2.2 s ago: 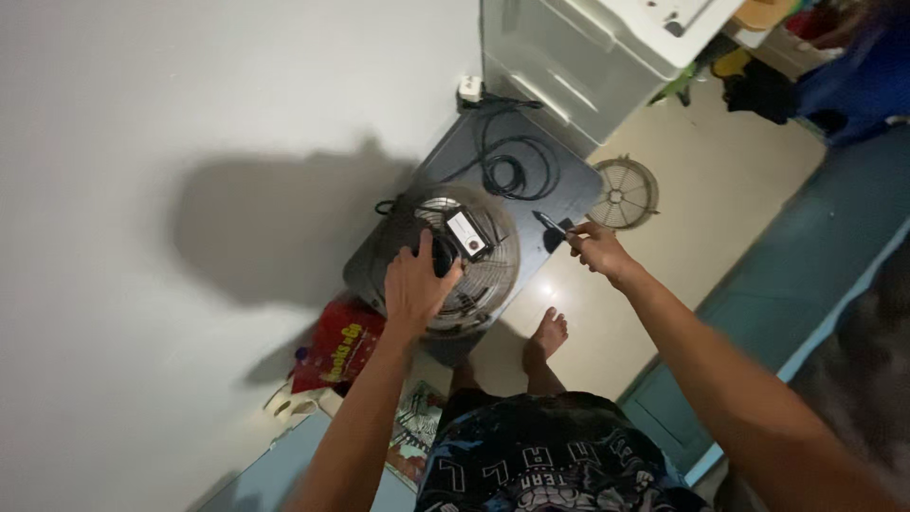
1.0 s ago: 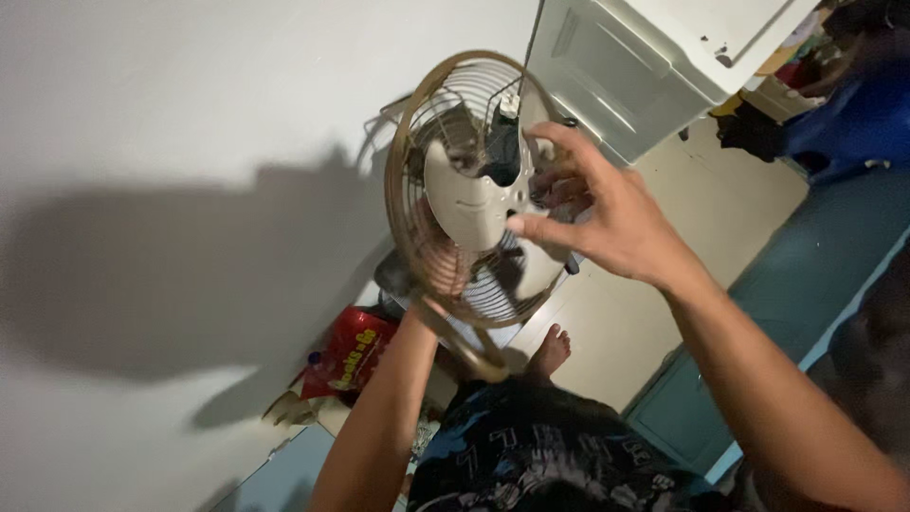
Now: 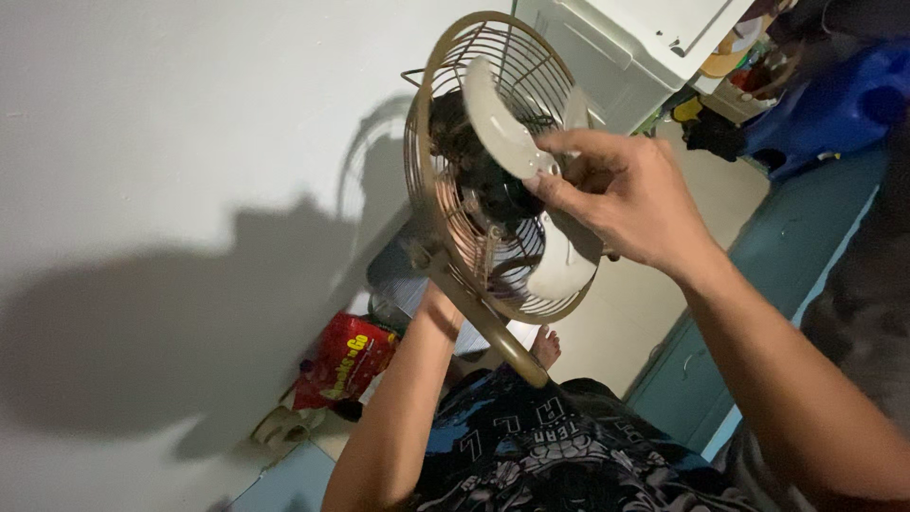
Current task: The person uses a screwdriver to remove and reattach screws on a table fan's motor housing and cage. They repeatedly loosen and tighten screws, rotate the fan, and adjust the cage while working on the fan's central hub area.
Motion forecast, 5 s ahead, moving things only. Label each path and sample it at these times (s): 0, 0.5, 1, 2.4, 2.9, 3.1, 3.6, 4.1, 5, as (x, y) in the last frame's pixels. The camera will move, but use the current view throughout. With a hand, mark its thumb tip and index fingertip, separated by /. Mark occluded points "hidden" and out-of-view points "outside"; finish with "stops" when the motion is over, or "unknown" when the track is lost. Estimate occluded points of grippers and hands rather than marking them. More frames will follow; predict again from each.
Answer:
metal cage table fan: (498, 178) (503, 182) (519, 182) (496, 235) (521, 233) (521, 236) (518, 238) (506, 215) (497, 227)
left hand: (467, 210)/(480, 173) (476, 210)/(484, 173) (462, 179)/(489, 159) (445, 246)/(458, 233) (488, 251)/(491, 217) (489, 251)/(494, 221) (478, 256)/(491, 236) (474, 221)/(500, 191) (471, 203)/(447, 195)
right hand: (536, 184)/(537, 140) (554, 208)/(549, 147) (561, 211)/(557, 149) (538, 275)/(549, 241) (552, 283)/(582, 249) (554, 290)/(584, 258) (553, 286)/(584, 257) (545, 243)/(557, 196) (588, 241)/(586, 224)

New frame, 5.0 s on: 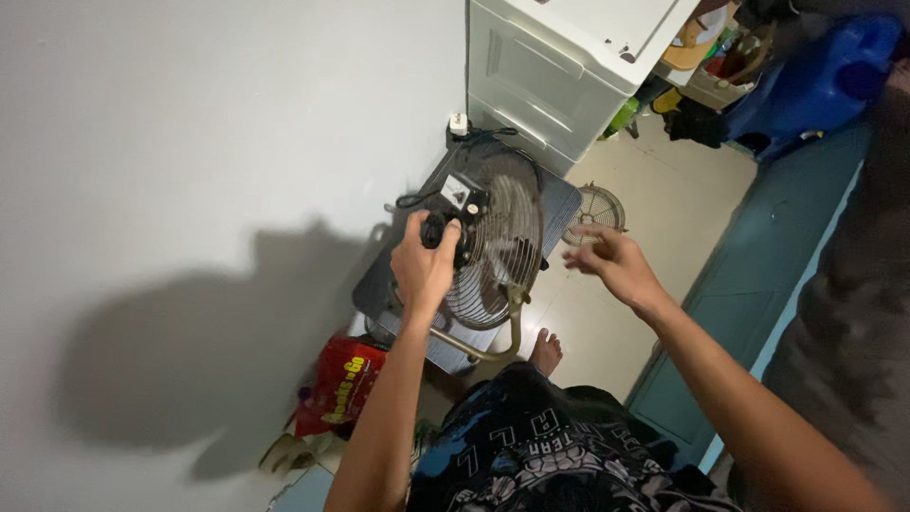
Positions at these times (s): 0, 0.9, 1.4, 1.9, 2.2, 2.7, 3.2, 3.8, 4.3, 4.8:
metal cage table fan: (483, 245) (455, 264) (451, 263) (456, 268) (458, 267) (458, 264) (472, 268) stops
black-handled screwdriver: hidden (533, 249) (533, 249) (533, 249) (529, 253) (550, 257) (530, 259) (521, 258) (520, 258) (507, 259)
left hand: (455, 224)/(432, 217) (477, 263)/(441, 234) (468, 268)/(437, 237) (459, 290)/(442, 247) (447, 284)/(440, 276) (448, 282)/(444, 282) (485, 283)/(469, 242) (494, 281)/(475, 244) (495, 279)/(478, 244) (493, 289)/(479, 248)
right hand: (577, 250)/(574, 233) (581, 246)/(582, 236) (594, 228)/(592, 246) (561, 239)/(560, 232) (532, 269)/(542, 245) (558, 272)/(557, 254) (558, 264)/(545, 251) (562, 266)/(538, 253) (562, 262)/(542, 250) (533, 263)/(530, 255)

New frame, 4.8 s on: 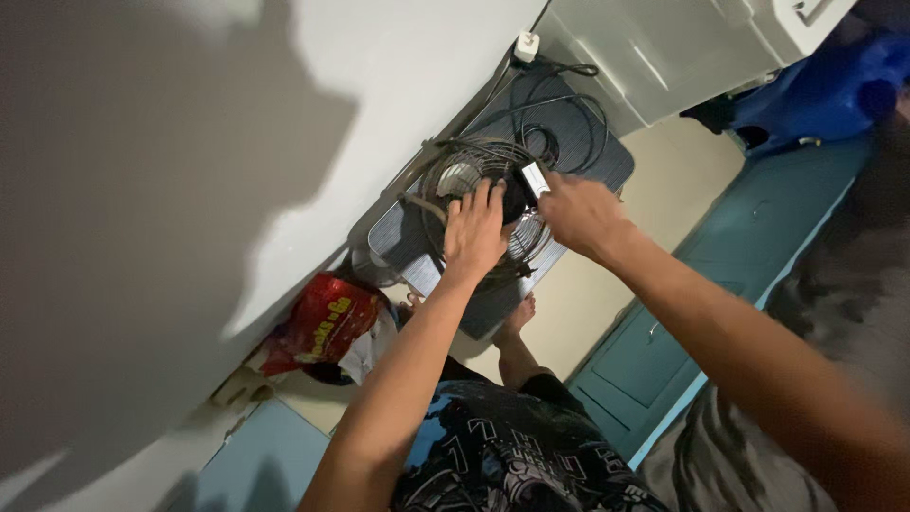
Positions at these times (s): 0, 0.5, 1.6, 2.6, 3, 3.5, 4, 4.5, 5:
metal cage table fan: (486, 210) (487, 205) (460, 209) (462, 215) (459, 216) (459, 211) stops
black-handled screwdriver: (542, 210) (534, 208) (511, 213) (524, 218) (522, 227) (525, 216) (513, 221) (516, 216) (505, 214)
left hand: (500, 234)/(496, 182) (508, 229)/(496, 179) (514, 214)/(509, 205) (506, 218)/(519, 209) (513, 216)/(513, 208) (513, 219)/(519, 205) (500, 213)/(518, 202) (508, 216)/(519, 201) (495, 216)/(508, 197)
right hand: (559, 216)/(556, 206) (552, 206)/(562, 206) (546, 211)/(491, 199) (541, 210)/(555, 202) (532, 218)/(529, 183) (541, 208)/(567, 208) (523, 218)/(527, 184) (525, 204)/(544, 202) (531, 221)/(500, 193)

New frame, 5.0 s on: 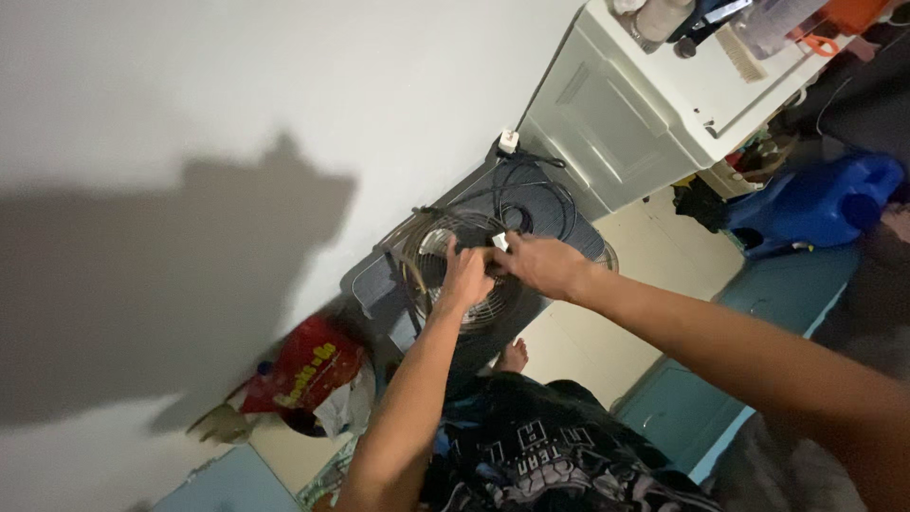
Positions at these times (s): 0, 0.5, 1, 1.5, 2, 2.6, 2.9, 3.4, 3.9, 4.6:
right hand: (519, 274)/(493, 250) (494, 240)/(512, 254) (516, 263)/(510, 251) (484, 262)/(495, 247) (511, 269)/(522, 261) (501, 281)/(482, 247) (504, 267)/(490, 246) (489, 272)/(504, 259) (508, 268)/(510, 256) (515, 263)/(493, 246)

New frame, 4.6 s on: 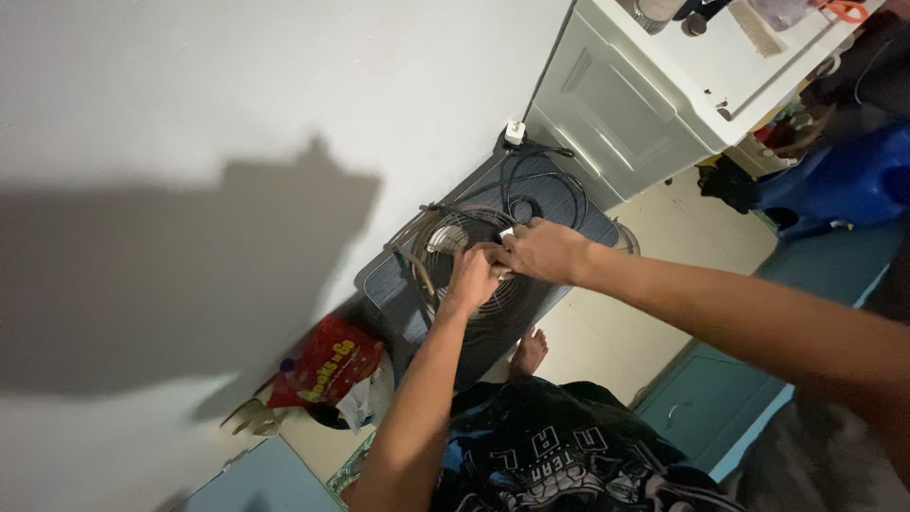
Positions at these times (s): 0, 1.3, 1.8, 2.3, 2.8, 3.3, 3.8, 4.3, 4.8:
metal cage table fan: (468, 262) (472, 265) (467, 265) (470, 267) (469, 267) (472, 264) (462, 260) (476, 240) (487, 231)
black-handled screwdriver: (502, 260) (509, 264) (503, 264) (504, 270) (515, 268) (490, 257) (451, 256) (412, 224) (416, 236)
left hand: (504, 268)/(506, 261) (500, 272)/(512, 265) (500, 278)/(514, 275) (505, 277)/(510, 269) (504, 275)/(506, 253) (505, 264)/(496, 250) (469, 250)/(472, 247) (414, 217)/(432, 217) (417, 232)/(439, 227)
right hand: (526, 264)/(502, 248) (526, 271)/(531, 261) (510, 269)/(518, 262) (518, 278)/(531, 274) (516, 254)/(512, 271) (541, 247)/(540, 254) (516, 237)/(512, 255) (525, 224)/(521, 233) (523, 218)/(523, 226)

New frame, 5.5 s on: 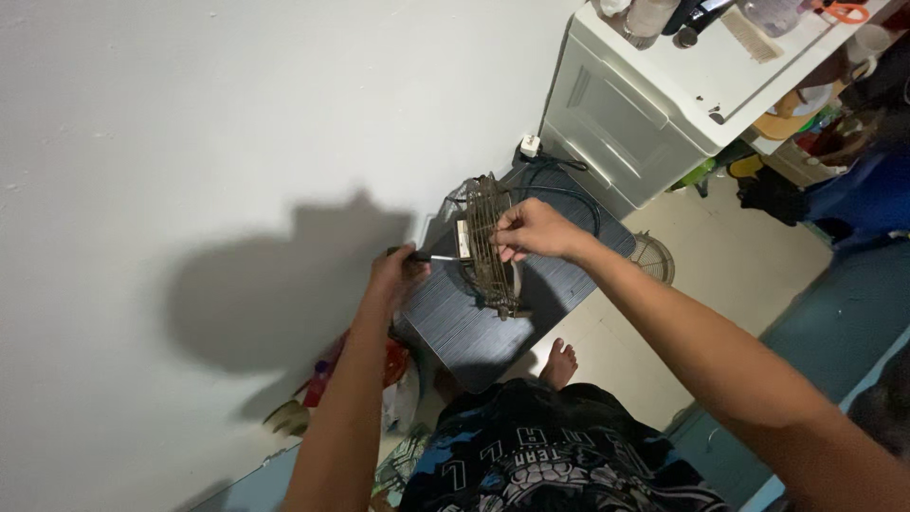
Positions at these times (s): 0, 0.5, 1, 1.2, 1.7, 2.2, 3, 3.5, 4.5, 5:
metal cage table fan: (486, 246) (483, 245) (473, 252) (469, 250) (468, 246) (461, 248) (509, 206) (543, 188) (556, 177) (560, 174)
black-handled screwdriver: (424, 256) (429, 270) (421, 270) (423, 271) (400, 275) (407, 262) (451, 131) (494, 70) (480, 93) (496, 98)
left hand: (412, 244)/(419, 251) (428, 263)/(423, 270) (416, 262)/(416, 273) (428, 265)/(417, 269) (408, 268)/(405, 266) (474, 275)/(436, 258) (493, 174)/(457, 165) (553, 143)/(474, 131) (550, 164)/(484, 129) (562, 173)/(498, 130)
right hand: (497, 237)/(502, 244) (490, 236)/(502, 203) (483, 201)/(448, 198) (481, 198)/(439, 204) (484, 199)/(438, 208) (486, 200)/(453, 197) (562, 107)/(550, 102) (611, 53)/(608, 49) (669, 31)/(648, 18) (679, 34)/(654, 19)

